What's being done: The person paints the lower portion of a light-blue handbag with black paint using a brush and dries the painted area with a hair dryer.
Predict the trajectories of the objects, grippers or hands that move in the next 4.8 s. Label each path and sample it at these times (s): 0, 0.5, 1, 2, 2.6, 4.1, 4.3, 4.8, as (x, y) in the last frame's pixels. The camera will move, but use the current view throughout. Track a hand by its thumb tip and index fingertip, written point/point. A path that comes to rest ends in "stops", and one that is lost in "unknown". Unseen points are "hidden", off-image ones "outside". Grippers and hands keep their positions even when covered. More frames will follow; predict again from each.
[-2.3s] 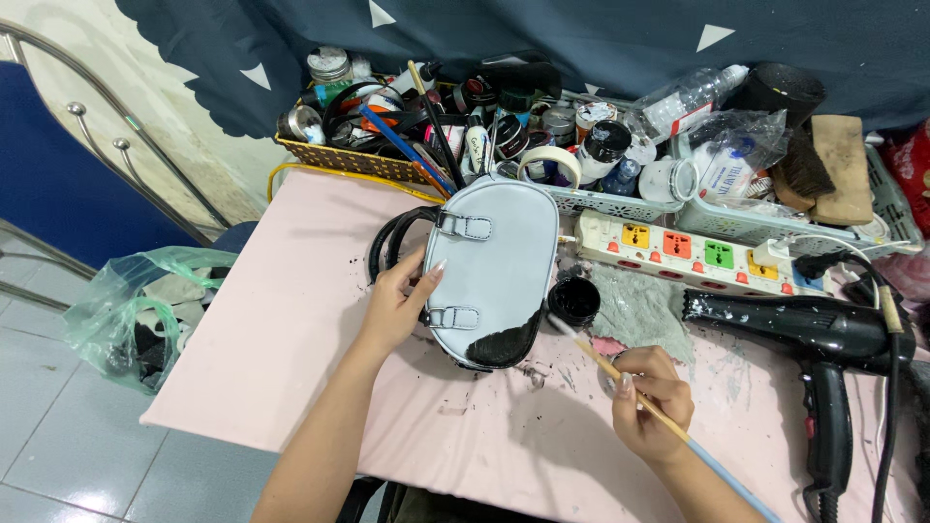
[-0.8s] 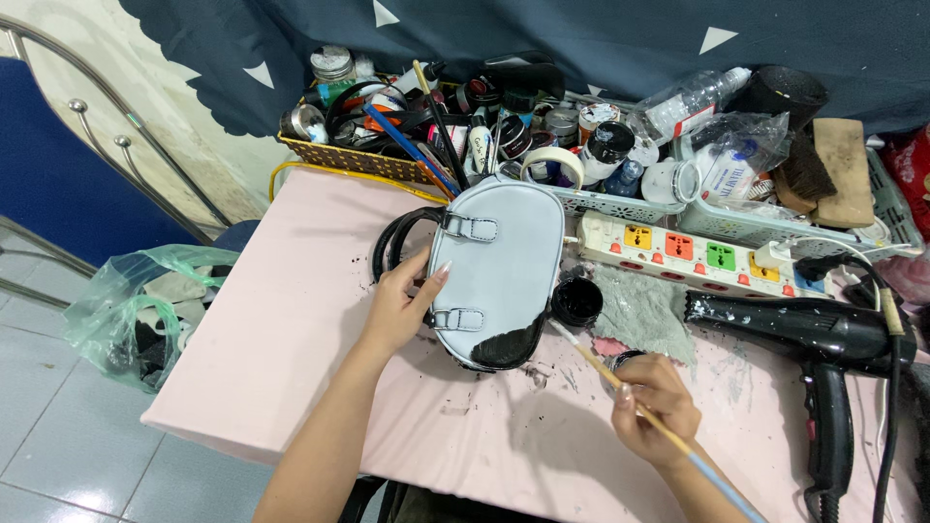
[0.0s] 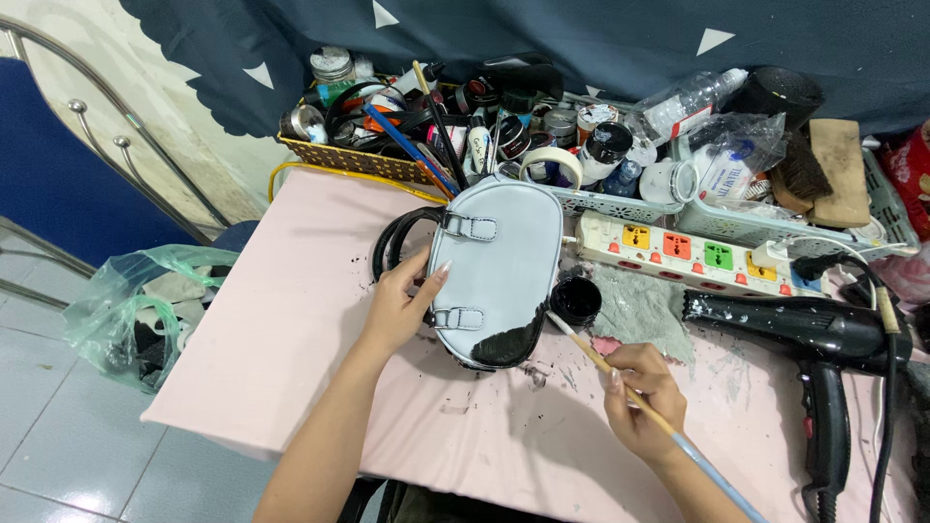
wooden paintbrush with light-blue end: (652, 414) (660, 415) (647, 418) (625, 416) stops
right hand: (610, 371)/(631, 374) (615, 369)/(632, 374) (609, 372)/(626, 376) (588, 379)/(605, 377) (598, 375)/(616, 377) (589, 376)/(608, 381) stops

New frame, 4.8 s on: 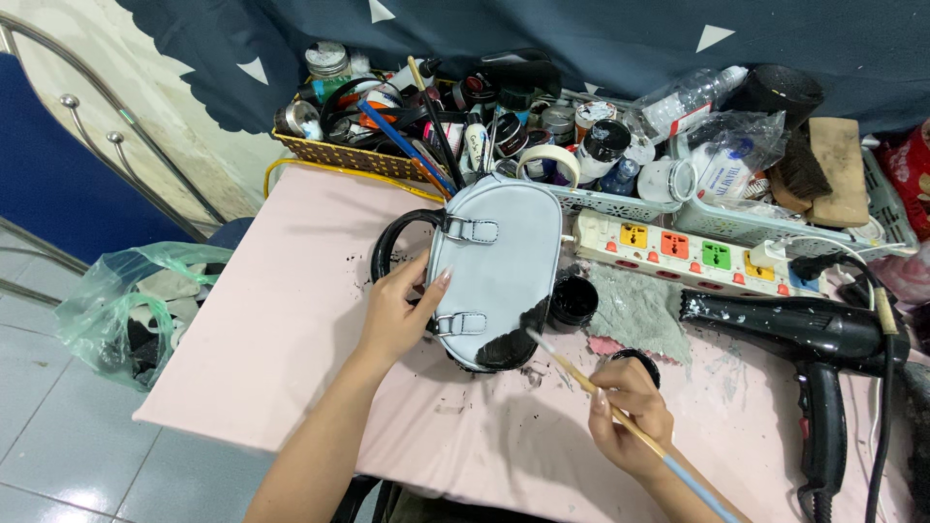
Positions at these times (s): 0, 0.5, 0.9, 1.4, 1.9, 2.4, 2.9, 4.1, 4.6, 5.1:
light-blue handbag with black handles: (496, 273) (495, 272) (496, 273) (497, 274) (496, 273) (496, 273) (496, 275) (571, 271) (594, 267) (517, 248)
wooden paintbrush with light-blue end: (632, 427) (622, 423) (624, 424) (630, 428) (629, 430) (632, 432) (625, 427) (710, 427) stops
black hair dryer: (812, 328) (812, 328) (812, 328) (812, 328) (812, 328) (812, 328) (812, 328) (837, 331) (787, 300) (859, 279)
left hand: (448, 277)/(438, 245) (447, 277)/(437, 247) (448, 277)/(438, 246) (448, 276)/(439, 246) (448, 276)/(439, 246) (448, 276)/(438, 246) (448, 274)/(440, 243) (518, 276)/(519, 252) (544, 278)/(536, 244) (470, 263)/(460, 231)
right hand: (593, 385)/(610, 386) (582, 386)/(597, 385) (588, 386)/(605, 385) (581, 386)/(600, 385) (577, 389)/(595, 387) (583, 387)/(600, 388) (584, 388)/(599, 388) (806, 403)/(841, 370) (777, 376)/(781, 370) (814, 386)/(837, 360)

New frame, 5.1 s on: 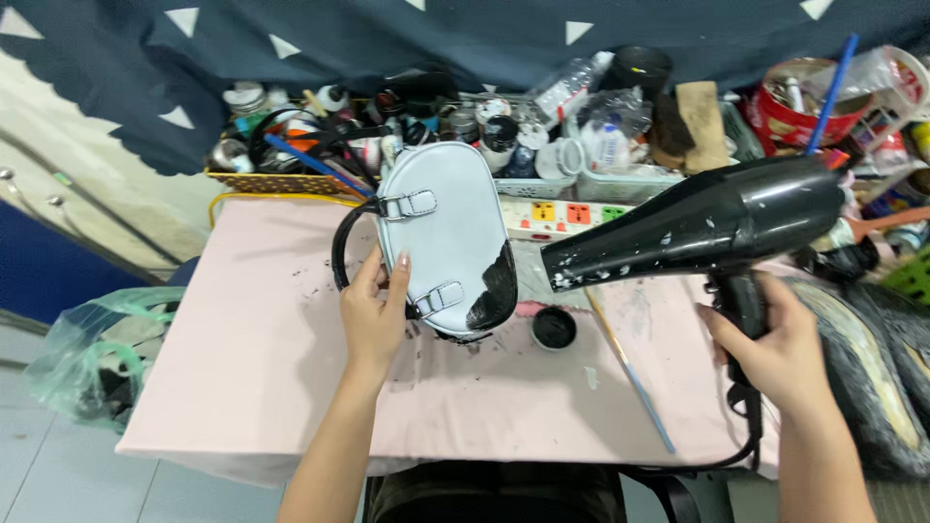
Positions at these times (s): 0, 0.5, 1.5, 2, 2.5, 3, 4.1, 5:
light-blue handbag with black handles: (445, 240) (429, 256) (416, 257) (408, 262) (403, 268) (403, 268) (426, 264) (442, 270)
wooden paintbrush with light-blue end: (625, 363) (625, 363) (625, 363) (625, 363) (625, 363) (625, 363) (625, 363) (609, 347)
black hair dryer: (722, 221) (662, 238) (711, 262) (672, 269) (666, 266) (690, 273) (668, 271) (670, 268)
left hand: (404, 259)/(393, 233) (394, 272)/(380, 244) (376, 275)/(365, 249) (369, 278)/(358, 252) (363, 283)/(358, 262) (363, 283)/(357, 260) (382, 286)/(376, 259) (410, 263)/(400, 236)
right hand: (706, 315)/(722, 291) (678, 312)/(699, 272) (716, 329)/(743, 310) (689, 331)/(709, 308) (685, 326)/(702, 303) (696, 323)/(717, 297) (674, 321)/(679, 341) (607, 350)/(618, 338)

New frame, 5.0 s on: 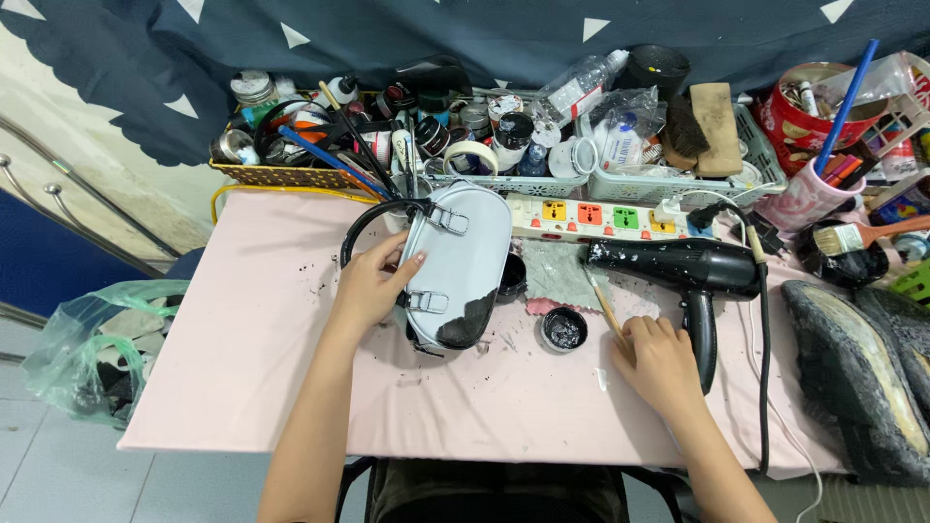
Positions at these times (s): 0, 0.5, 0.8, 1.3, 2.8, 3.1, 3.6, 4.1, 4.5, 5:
light-blue handbag with black handles: (455, 266) (444, 267) (434, 268) (429, 268) (439, 273) stops
wooden paintbrush with light-blue end: (625, 346) (649, 393) (656, 380) (687, 364) (645, 328) (638, 337) (631, 309) (610, 331) (600, 363) (606, 360)
left hand: (424, 259)/(413, 232) (409, 261)/(400, 238) (396, 264)/(388, 241) (387, 265)/(387, 245) (399, 267)/(393, 243) stops
right hand: (618, 348)/(629, 337) (639, 375)/(618, 353) (662, 360)/(657, 339) (646, 343)/(642, 326) (591, 314)/(582, 315) (581, 327)/(584, 341) (582, 313)/(582, 333) (554, 316)/(553, 322) (543, 345)/(552, 343) (546, 340)/(553, 338)

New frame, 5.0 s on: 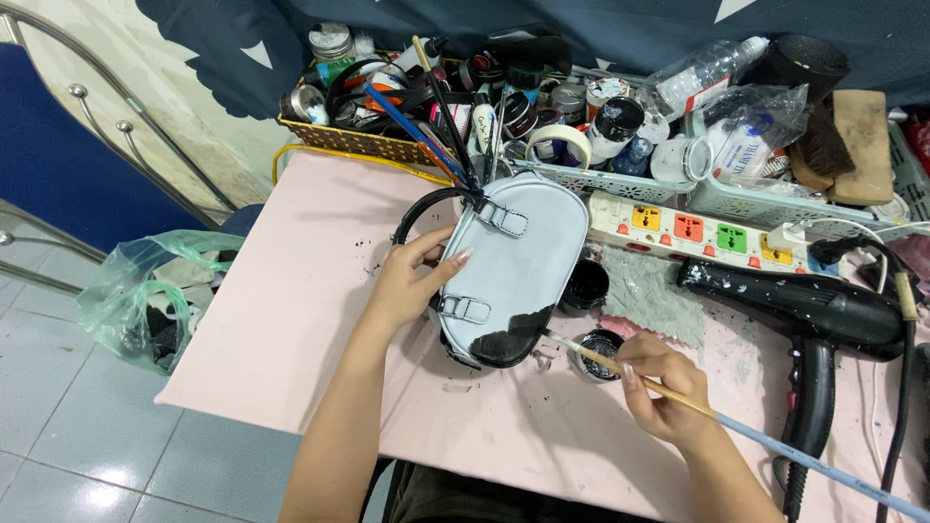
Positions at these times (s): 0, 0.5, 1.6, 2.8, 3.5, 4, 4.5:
wooden paintbrush with light-blue end: (715, 415) (706, 414) (666, 423) (661, 435) (650, 442) (642, 444) (672, 432)
right hand: (621, 366)/(632, 365) (612, 367)/(624, 369) (576, 393)/(584, 390) (564, 399)/(575, 395) (553, 397)/(568, 401) (555, 402)/(567, 397) (566, 387)/(578, 383)

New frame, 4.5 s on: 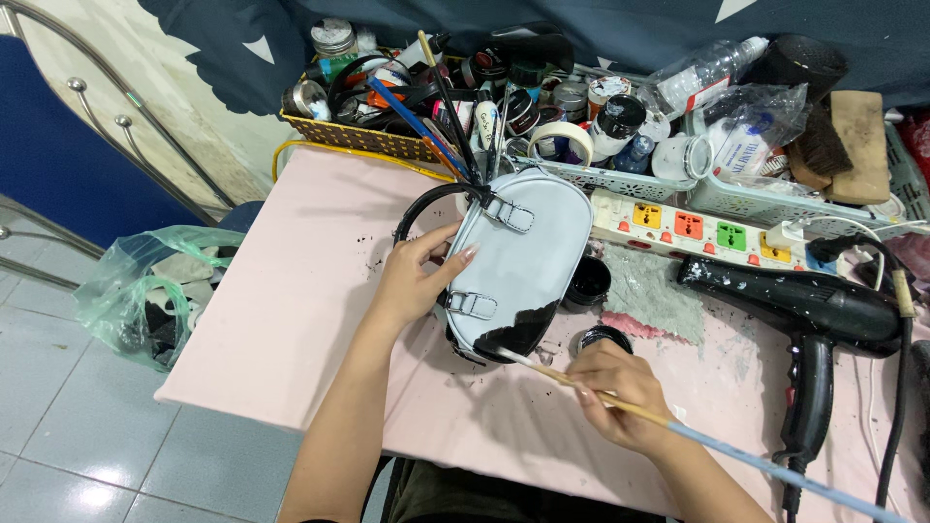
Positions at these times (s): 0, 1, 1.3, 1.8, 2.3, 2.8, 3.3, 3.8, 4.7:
wooden paintbrush with light-blue end: (673, 426) (674, 419) (717, 390) (721, 383) (694, 434) (707, 405) (726, 386) (700, 430) (672, 417)
right hand: (568, 382)/(579, 378) (573, 389)/(584, 388) (621, 357)/(629, 363) (634, 343)/(645, 350) (615, 381)/(623, 393) (623, 366)/(632, 380) (638, 344)/(648, 352) (616, 369)/(628, 381) (622, 360)/(627, 374)

